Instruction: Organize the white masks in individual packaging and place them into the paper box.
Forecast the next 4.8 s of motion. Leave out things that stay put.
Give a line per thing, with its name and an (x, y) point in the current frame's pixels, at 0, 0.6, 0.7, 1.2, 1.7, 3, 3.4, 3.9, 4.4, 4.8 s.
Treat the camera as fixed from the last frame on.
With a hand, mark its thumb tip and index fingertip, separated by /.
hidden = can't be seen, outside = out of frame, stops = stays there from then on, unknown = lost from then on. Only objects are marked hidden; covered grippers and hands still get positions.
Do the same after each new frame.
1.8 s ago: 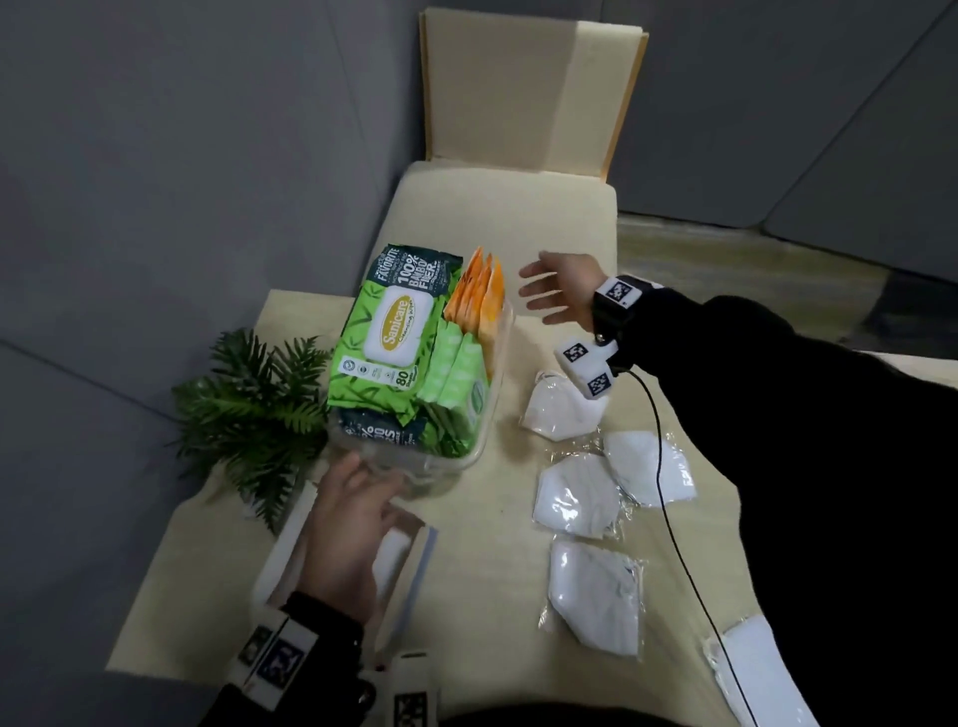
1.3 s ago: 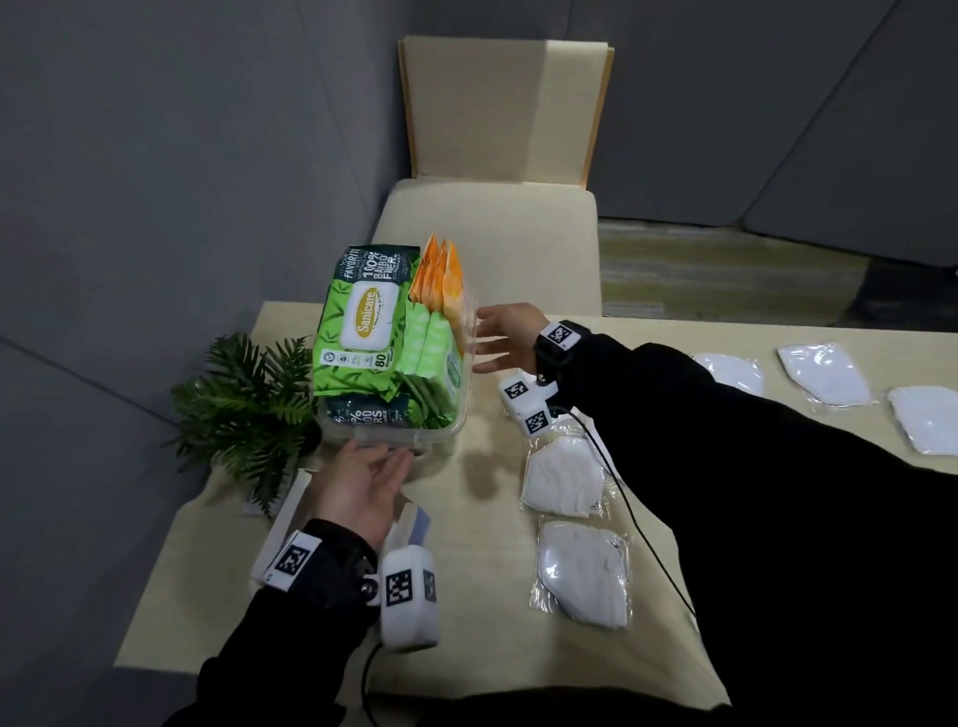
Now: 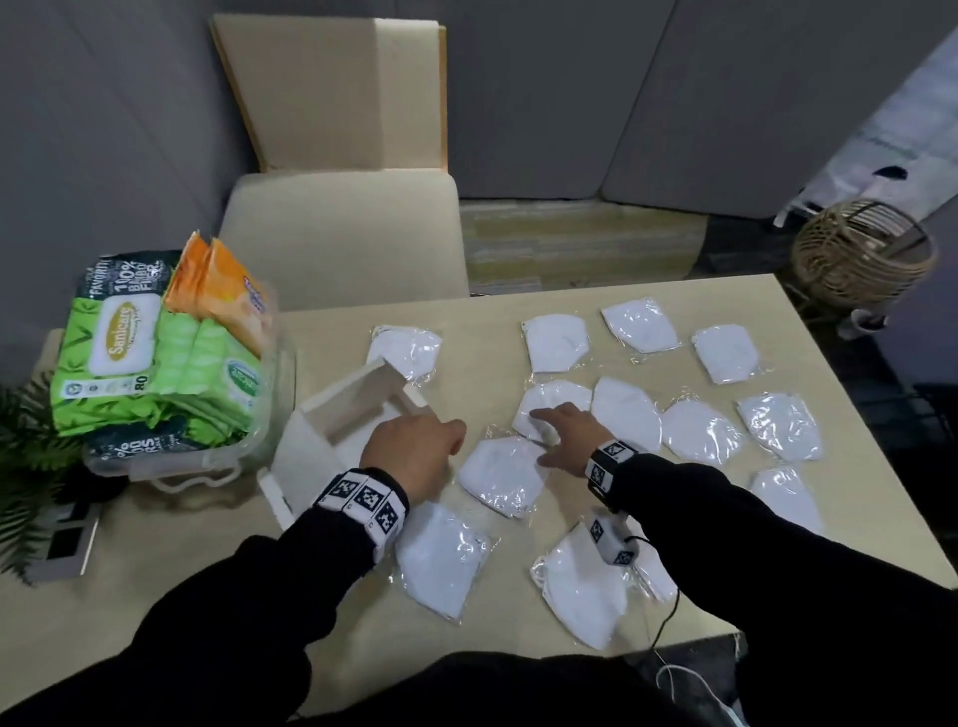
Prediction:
white and blue paper box: (347, 442) (368, 440) stops
wrapped white mask: (404, 352) (404, 352) (404, 352) (432, 364) (529, 375) (683, 421) (669, 425) (664, 475) (655, 454) (654, 448)
wrapped white mask: (442, 558) (460, 576) (456, 574) (497, 515) (493, 398) (647, 410) (596, 398) (637, 455) hidden hidden
wrapped white mask: (501, 475) (501, 475) (501, 475) (501, 475) (501, 475) (501, 475) (501, 475) (513, 476) (525, 476) (532, 475)
left hand: (435, 453)/(448, 445) (458, 525)/(474, 505) (452, 543)/(463, 503) (488, 495)/(475, 496) (488, 383)/(487, 366) (665, 447)/(683, 423) (585, 401)/(592, 358) (690, 431)/(686, 376) (507, 488)/(490, 437) (515, 459)/(512, 450)
right hand: (540, 462)/(533, 414) (487, 389)/(472, 352) (471, 377)/(449, 342) (460, 406)/(465, 391) (554, 405)/(546, 342) (708, 400)/(681, 394) (717, 386)/(690, 398) (682, 424)/(671, 433) (684, 450)/(677, 431) (683, 443)/(679, 417)

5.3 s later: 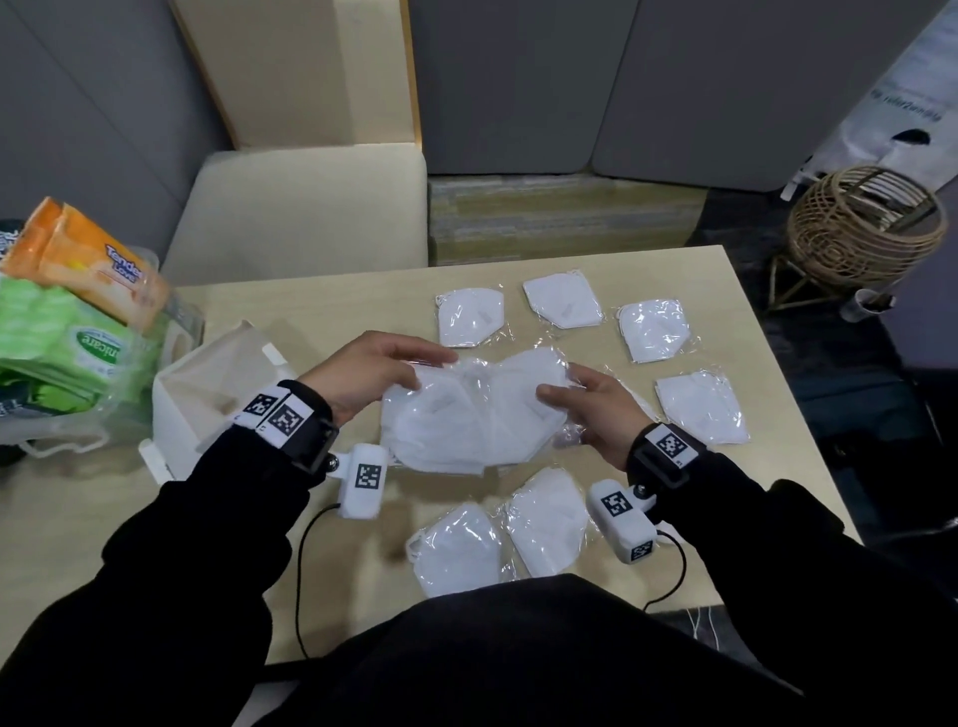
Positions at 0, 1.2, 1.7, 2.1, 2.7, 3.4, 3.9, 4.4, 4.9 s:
wrapped white mask: (437, 420) (513, 410) (563, 409) (574, 417) (554, 390) hidden hidden hidden hidden
wrapped white mask: hidden hidden (470, 389) (464, 396) (463, 369) (538, 401) (536, 380) (545, 383) (566, 380)
wrapped white mask: (470, 316) (470, 316) (470, 316) (470, 316) (470, 316) (470, 316) (470, 316) (470, 316) (469, 369)
left hand: (418, 389)/(451, 359) (521, 400)/(497, 367) (455, 403)/(439, 379) (456, 432)/(419, 392) (438, 367)/(459, 338) (519, 371)/(508, 327) (517, 371)/(510, 353) (499, 350)/(490, 332) (461, 372)/(458, 353)
right hand: (541, 391)/(536, 377) (513, 398)/(512, 386) (561, 417)/(566, 401) (574, 427)/(578, 411) (557, 388)/(559, 381) (537, 398)/(542, 381) (526, 389)/(539, 367) (539, 387)/(556, 372) (561, 385)/(573, 370)

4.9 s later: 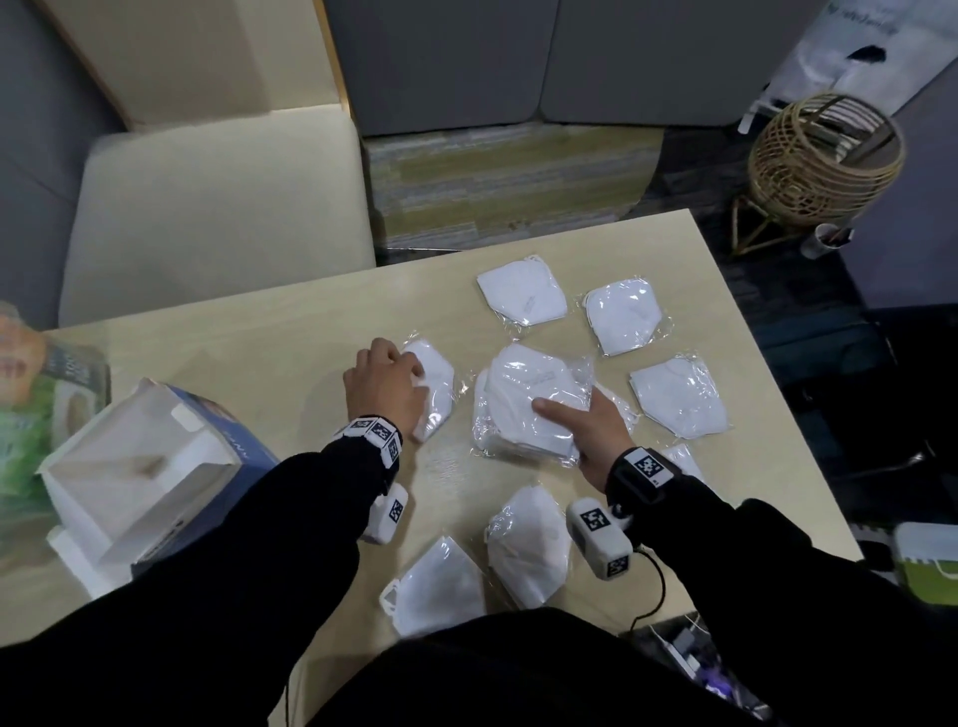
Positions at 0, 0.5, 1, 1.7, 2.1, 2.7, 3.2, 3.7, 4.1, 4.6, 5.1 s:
white and blue paper box: (150, 480) (150, 480) (150, 480) (150, 480) (150, 480) (150, 480) (150, 480) (150, 480) (169, 500) (202, 478) (201, 472)
wrapped white mask: (428, 387) (397, 395) (465, 442) (421, 416) (408, 412) (407, 432) (370, 409) outside (98, 476) (178, 459) (176, 461)
left hand: (419, 392)/(414, 370) (384, 378)/(384, 371) (455, 407)/(425, 403) (437, 456)/(389, 384) (424, 445)/(374, 394) (420, 464)/(387, 427) (361, 449)/(353, 370) outside (83, 484)/(57, 444) (142, 474)/(145, 449) (177, 473)/(135, 437)
right hand: (531, 408)/(543, 383) (522, 419)/(533, 388) (496, 398)/(487, 398) (436, 456)/(454, 381) (423, 446)/(441, 387) (435, 459)/(429, 411) (393, 431)/(382, 391) (188, 445)/(194, 365) (221, 470)/(207, 473) (255, 476)/(235, 478) (254, 487)/(243, 489)

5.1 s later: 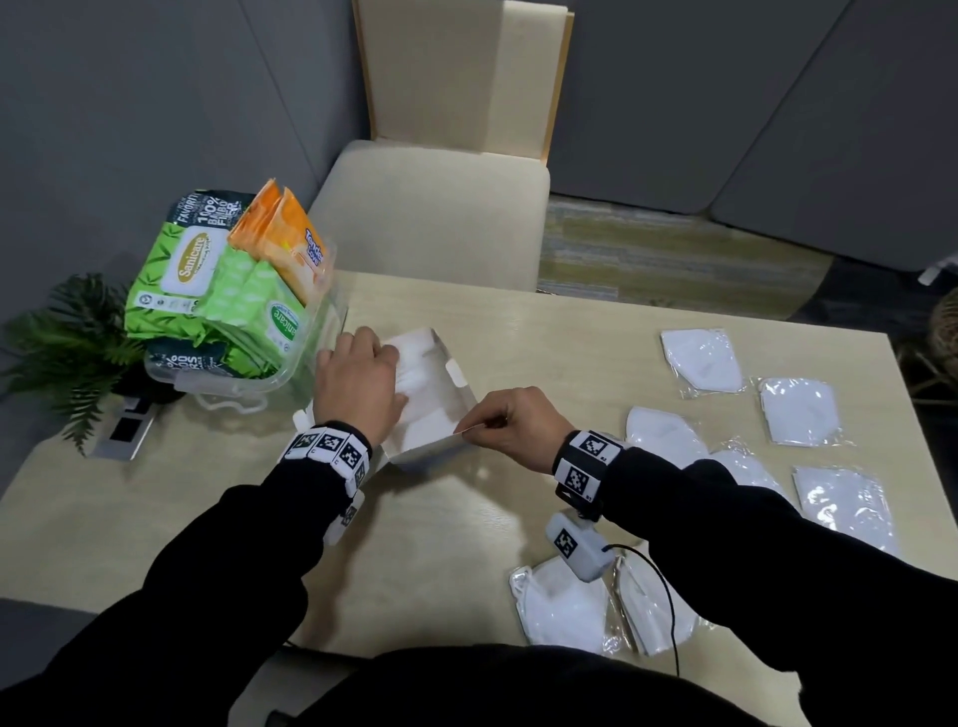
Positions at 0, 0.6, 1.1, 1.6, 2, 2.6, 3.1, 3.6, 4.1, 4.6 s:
white and blue paper box: (416, 408) (427, 418) (425, 425) (424, 432) (422, 433) (401, 428) stops
wrapped white mask: (419, 390) (420, 411) stops
wrapped white mask: (563, 609) (563, 609) (563, 609) (563, 609) (563, 609) (563, 609) (575, 597) (670, 463) (655, 495) (600, 423)
wrapped white mask: (654, 603) (654, 603) (654, 603) (654, 603) (654, 603) (654, 603) (668, 597) (699, 551) (716, 507) (692, 490)
left hand: (405, 401)/(388, 362) (420, 425)/(401, 351) (400, 413)/(376, 341) (401, 418)/(356, 328) (410, 420)/(374, 341) (620, 433)/(613, 399) (582, 585)/(590, 525) (617, 463)/(652, 450) (593, 501)/(643, 482) (573, 420)/(553, 388)
right hand: (472, 432)/(464, 430) (452, 341)/(441, 331) (431, 355)/(427, 359) (446, 388)/(441, 366) (435, 385)/(444, 361) (649, 436)/(653, 428) (665, 594)/(689, 544) (714, 523)/(706, 513) (691, 514)/(686, 485) (715, 482)/(692, 477)

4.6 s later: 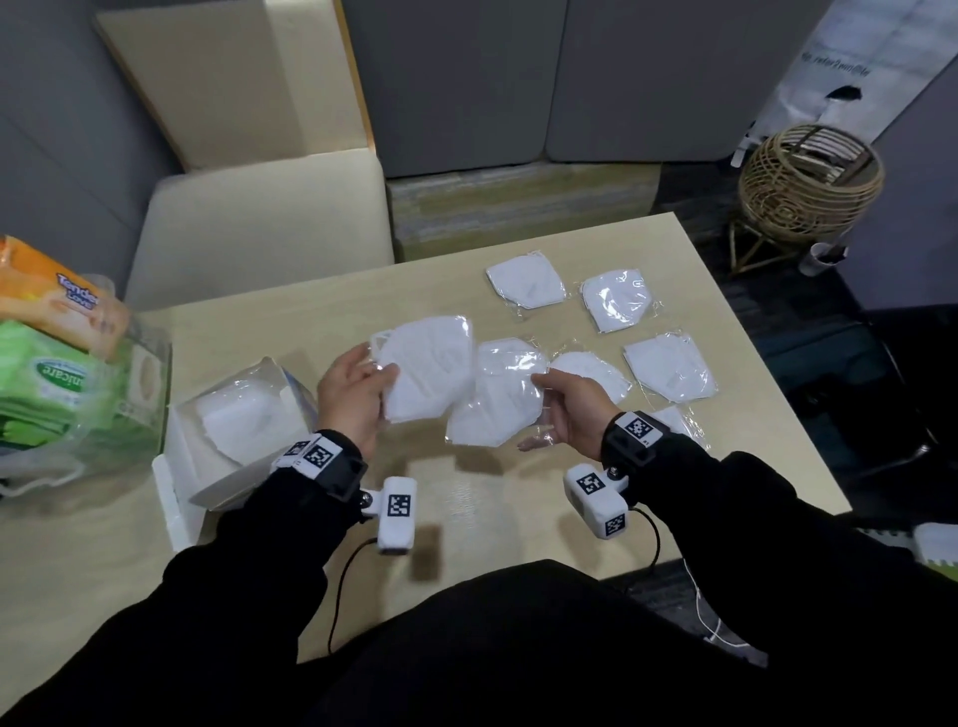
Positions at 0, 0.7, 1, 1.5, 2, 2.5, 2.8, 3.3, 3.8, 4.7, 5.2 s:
wrapped white mask: (424, 366) (574, 418) (578, 435) (544, 427) hidden hidden hidden hidden hidden hidden hidden
wrapped white mask: hidden (512, 368) (515, 382) (492, 331) (522, 418) (513, 417) (484, 432) (476, 422) hidden hidden hidden
wrapped white mask: (593, 375) (593, 375) (593, 375) (593, 375) (593, 375) (593, 375) (570, 383) (579, 393) (473, 407) (485, 410) (485, 410)
wrapped white mask: (678, 427) (678, 427) (678, 427) (678, 427) (678, 427) (678, 427) (678, 427) (678, 427) (678, 427) (667, 451) (624, 416)
left hand: (395, 371)/(371, 349) (485, 375)/(475, 349) (494, 402)/(476, 362) (473, 324)/(479, 312) (506, 398)/(518, 366) (502, 412)/(500, 395) (470, 424)/(460, 403) (471, 403)/(448, 367) (445, 398)/(438, 386) (573, 418)/(582, 401) (573, 432)/(573, 406)
right hand: (530, 380)/(515, 384) (591, 415)/(588, 404) (595, 431)/(591, 421) (559, 411)/(555, 405) (540, 382)/(533, 392) (531, 383)/(531, 395) (586, 395)/(603, 358) (607, 367)/(564, 355) (518, 386)/(513, 375) (685, 429)/(708, 422) (634, 429)/(637, 426)

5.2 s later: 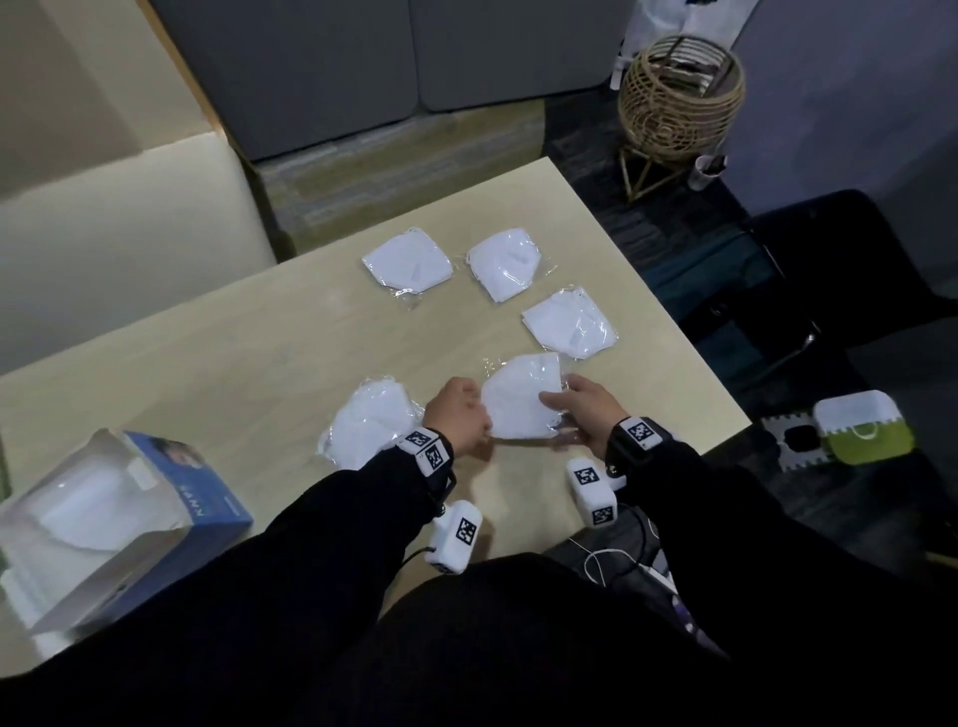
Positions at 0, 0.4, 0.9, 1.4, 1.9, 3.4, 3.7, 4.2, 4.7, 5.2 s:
wrapped white mask: (524, 396) (429, 365) (340, 344) (361, 441) (362, 433) (370, 458) (339, 419) (342, 432) (336, 440) outside
left hand: (483, 418)/(480, 390) (399, 382)/(394, 354) (313, 378)/(308, 359) (328, 459)/(327, 436) (341, 444)/(327, 412) (371, 472)/(346, 438) (352, 454)/(329, 409) (375, 460)/(332, 411) (362, 457)/(329, 429) outside
right hand: (542, 401)/(545, 396) (472, 349)/(476, 367) (389, 353)/(396, 361) (415, 443)/(433, 424) (440, 438)/(443, 409) (391, 459)/(413, 428) (395, 432)/(384, 348) (385, 445)/(379, 394) (392, 446)/(377, 410) (89, 424)/(29, 376)

